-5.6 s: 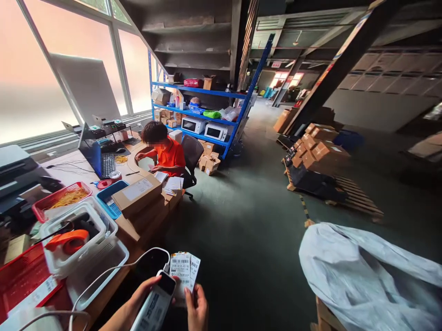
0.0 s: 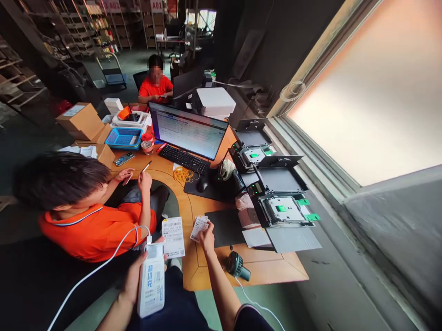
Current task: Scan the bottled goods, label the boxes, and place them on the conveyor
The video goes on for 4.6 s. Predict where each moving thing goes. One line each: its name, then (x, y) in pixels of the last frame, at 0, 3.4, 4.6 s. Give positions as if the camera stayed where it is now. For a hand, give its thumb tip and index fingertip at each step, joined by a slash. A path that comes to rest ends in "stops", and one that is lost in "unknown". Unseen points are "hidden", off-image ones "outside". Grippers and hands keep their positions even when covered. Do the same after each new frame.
large white shipping label: (173, 237) (163, 223) hidden
small white label slip: (200, 228) (123, 175) (123, 175)
left hand: (149, 247)/(162, 242) (136, 185)/(136, 180) unknown
right hand: (202, 232)/(206, 224) (204, 187)/(207, 183) (204, 189)/(207, 184)

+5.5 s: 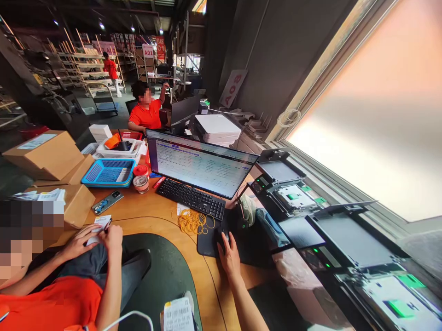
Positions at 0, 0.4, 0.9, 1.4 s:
large white shipping label: (179, 316) (173, 309) (177, 312) (176, 314)
black computer mouse: (222, 237) (235, 252) (229, 244) (230, 245)
left hand: (95, 241)/(101, 234) (92, 241)/(101, 235) (131, 221)/(132, 222) (131, 221)/(131, 223)
right hand: (220, 245)/(222, 234) (229, 256)/(234, 245) (225, 248)/(228, 237) (226, 247)/(230, 238)

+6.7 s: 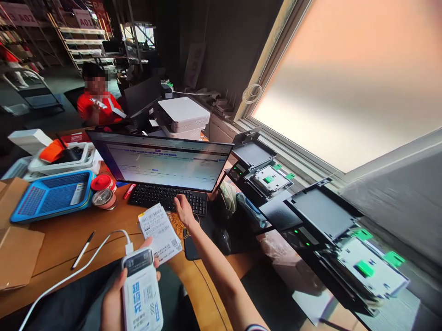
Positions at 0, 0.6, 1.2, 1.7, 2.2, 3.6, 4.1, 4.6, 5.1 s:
white power bank with cable: hidden (154, 283) (159, 291) (147, 283) (149, 275) (165, 274) (151, 273) stops
large white shipping label: hidden (177, 212) (171, 215) (156, 213) (161, 211) (182, 207) (165, 205) stops
right hand: (176, 198)/(174, 199) (181, 218)/(183, 221) (177, 223)/(178, 225) (197, 213)/(197, 209) (195, 207)/(197, 201) unknown

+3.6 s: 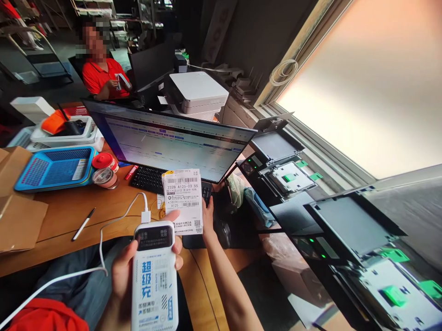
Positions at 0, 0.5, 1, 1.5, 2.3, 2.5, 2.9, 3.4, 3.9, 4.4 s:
white power bank with cable: (155, 278) (140, 271) (145, 272) (143, 272) (138, 247) (135, 253) (134, 272) (133, 279) (140, 280) (141, 280)
large white shipping label: (183, 201) (164, 195) (169, 196) (167, 197) (164, 198) (162, 201) (160, 210) (161, 217) (167, 219) (169, 220)
left hand: (137, 240)/(171, 210) (119, 240)/(149, 207) (123, 237)/(155, 207) (120, 235)/(152, 208) (126, 243)/(147, 208) (123, 252)/(145, 211) (119, 266)/(145, 223) (124, 281)/(144, 231) (131, 278)/(149, 230) (129, 276)/(153, 231)

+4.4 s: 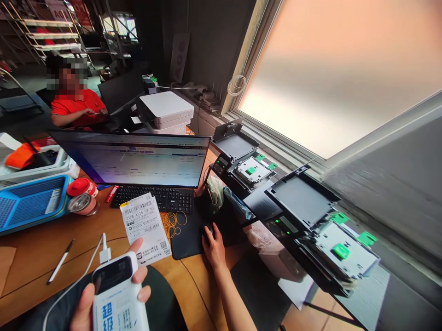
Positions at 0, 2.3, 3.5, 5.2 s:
white power bank with cable: (119, 296) hidden outside outside
large white shipping label: (146, 230) hidden (175, 272) (179, 271)

